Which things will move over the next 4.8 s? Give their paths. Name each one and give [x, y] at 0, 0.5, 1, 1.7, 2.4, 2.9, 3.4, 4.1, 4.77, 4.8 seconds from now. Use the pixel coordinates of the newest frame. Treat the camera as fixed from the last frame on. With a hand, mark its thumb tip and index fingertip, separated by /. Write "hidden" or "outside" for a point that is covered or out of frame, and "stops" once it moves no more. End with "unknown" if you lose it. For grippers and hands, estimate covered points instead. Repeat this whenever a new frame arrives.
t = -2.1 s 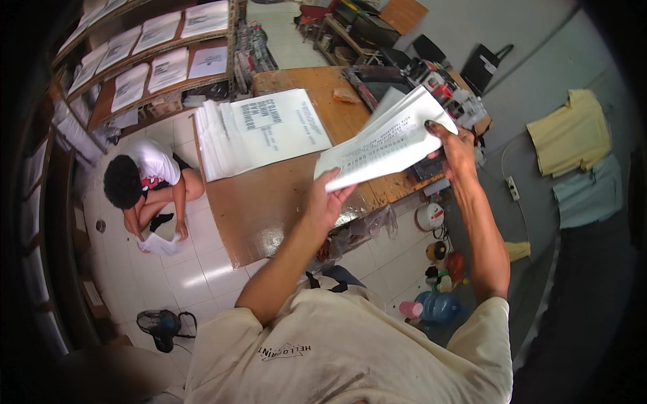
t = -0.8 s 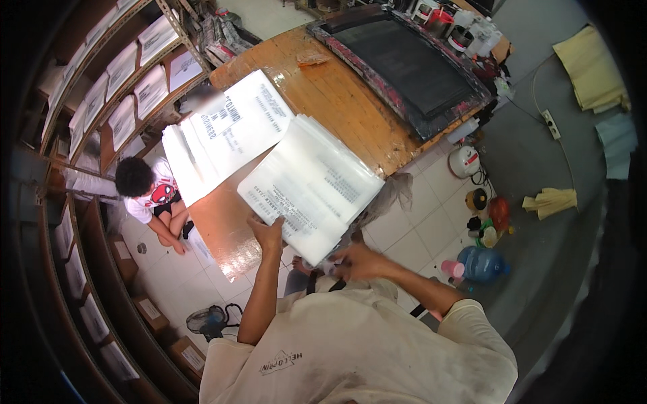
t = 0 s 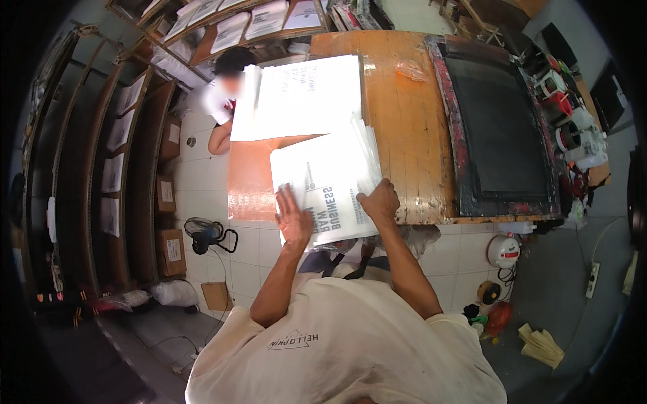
stack of printed white plastic bags: [327, 185] [313, 191] [312, 191] [301, 171] [327, 185] [327, 183] [304, 91] [311, 102] stops
left hand: [306, 213]/[285, 187] [264, 201]/[261, 199] [265, 194]/[271, 192] [237, 196]/[233, 191] [274, 182]/[272, 180] [263, 187]/[259, 175] [247, 87]/[245, 84] [271, 108]/[265, 88] [266, 115]/[261, 104] [266, 115]/[262, 103]
right hand: [363, 197]/[383, 186] [359, 191]/[382, 172] [359, 192]/[374, 171] [362, 208]/[384, 183] [380, 193]/[389, 178] [378, 191]/[392, 169] [354, 88]/[367, 84] [349, 106]/[376, 95] stops

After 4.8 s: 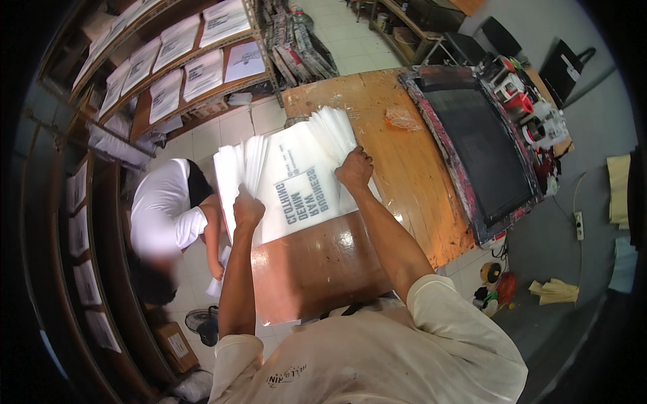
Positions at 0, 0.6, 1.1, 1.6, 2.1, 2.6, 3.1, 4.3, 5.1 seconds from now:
stack of printed white plastic bags: [300, 176] [301, 175] [303, 174] [316, 170] [320, 172] [293, 178] [275, 181] [276, 173] [309, 180]
stack of printed white plastic bags: [226, 177] [226, 177] [226, 177] [226, 177] [226, 177] [297, 182] [228, 198] [272, 175] [338, 226]
left hand: [253, 202]/[242, 188] [261, 199]/[240, 186] [261, 200]/[250, 190] [286, 185]/[261, 179] [288, 193]/[268, 179] [232, 192]/[212, 188] [248, 186]/[238, 174] [279, 176]/[251, 157] [339, 237]/[273, 219]
right hand: [343, 170]/[361, 152] [334, 164]/[345, 145] [336, 165]/[351, 141] [346, 168]/[352, 145] [345, 169]/[347, 149] [339, 162]/[343, 151] [299, 167]/[334, 140] [297, 172]/[289, 173] [328, 223]/[347, 198]

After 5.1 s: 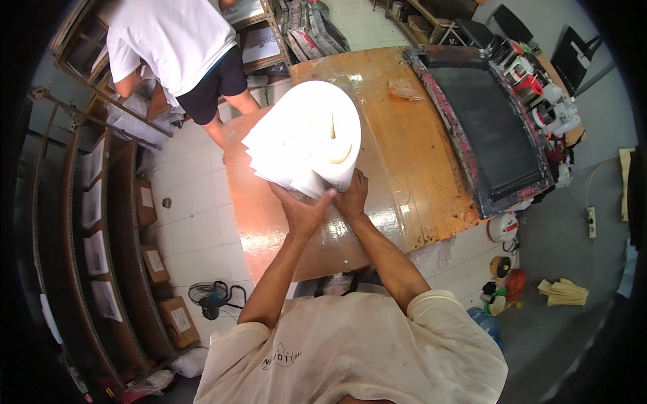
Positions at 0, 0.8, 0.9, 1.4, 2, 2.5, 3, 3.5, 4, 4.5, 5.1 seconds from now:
stack of printed white plastic bags: [308, 139] [296, 144] [298, 144] [294, 144] [299, 138] [307, 142] [299, 143] [299, 147] [294, 149] [308, 139] [279, 150]
stack of printed white plastic bags: [308, 139] [307, 138] [310, 136] [301, 133] [275, 130] [277, 140] [277, 133] [290, 136] [287, 139] [301, 129] [293, 135]
left hand: [334, 192]/[270, 171] [326, 182]/[266, 179] [328, 181]/[268, 179] [335, 175]/[285, 179] [342, 164]/[289, 167] [350, 169]/[285, 179] [345, 172]/[284, 184] [348, 168]/[281, 185] [343, 175]/[280, 186] [339, 170]/[279, 181] [323, 161]/[284, 164]
right hand: [328, 187]/[348, 162] [330, 199]/[346, 165] [335, 196]/[344, 165] [343, 194]/[350, 149] [332, 170]/[336, 107] [287, 162]/[268, 122] [296, 147]/[266, 111] [283, 155]/[252, 101] [293, 140]/[272, 86] [374, 109]/[364, 61] [330, 179]/[326, 148]

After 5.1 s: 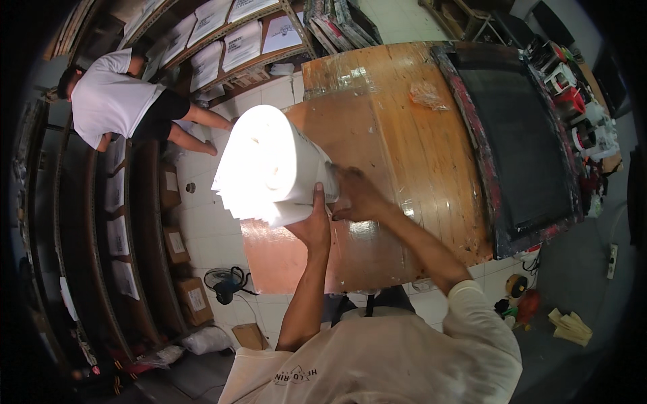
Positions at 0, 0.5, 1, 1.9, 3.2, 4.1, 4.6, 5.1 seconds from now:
stack of printed white plastic bags: [275, 170] [297, 199] [309, 190] [268, 185] [353, 303] [311, 317] [301, 364] [296, 354]
stack of printed white plastic bags: [275, 170] [297, 199] [309, 190] [268, 185] [353, 303] [311, 317] [301, 364] [296, 354]
left hand: [321, 184]/[281, 183] [309, 223]/[286, 205] [319, 234]/[311, 219] [267, 206]/[262, 195] [350, 309]/[346, 287] [294, 320]/[311, 309] [300, 376]/[297, 346] [278, 356]/[285, 350]
right hand: [335, 196]/[333, 163] [323, 237]/[332, 170] [316, 230]/[359, 208] [291, 227]/[309, 177] [445, 183]/[441, 180] [328, 287]/[326, 280] [280, 310]/[257, 290] [414, 219]/[406, 212]

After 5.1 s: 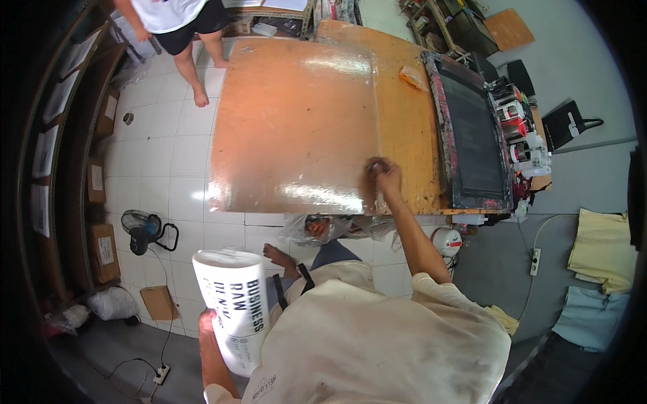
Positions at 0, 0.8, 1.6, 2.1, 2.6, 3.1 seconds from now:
stack of printed white plastic bags: [235, 308] [296, 287] [271, 340] [270, 342] [227, 344] [206, 336]
stack of printed white plastic bags: [235, 308] [296, 287] [271, 340] [270, 342] [227, 344] [206, 336]
left hand: [214, 311]/[221, 304] [273, 298]/[284, 281] [263, 353]/[266, 329] [263, 358]/[255, 331] [221, 361]/[217, 338] [191, 339]/[202, 324]
right hand: [375, 167]/[370, 159] [329, 237]/[322, 233] [266, 304]/[262, 310] [186, 315]/[197, 329] [239, 277]/[244, 277] [197, 363]/[181, 354]

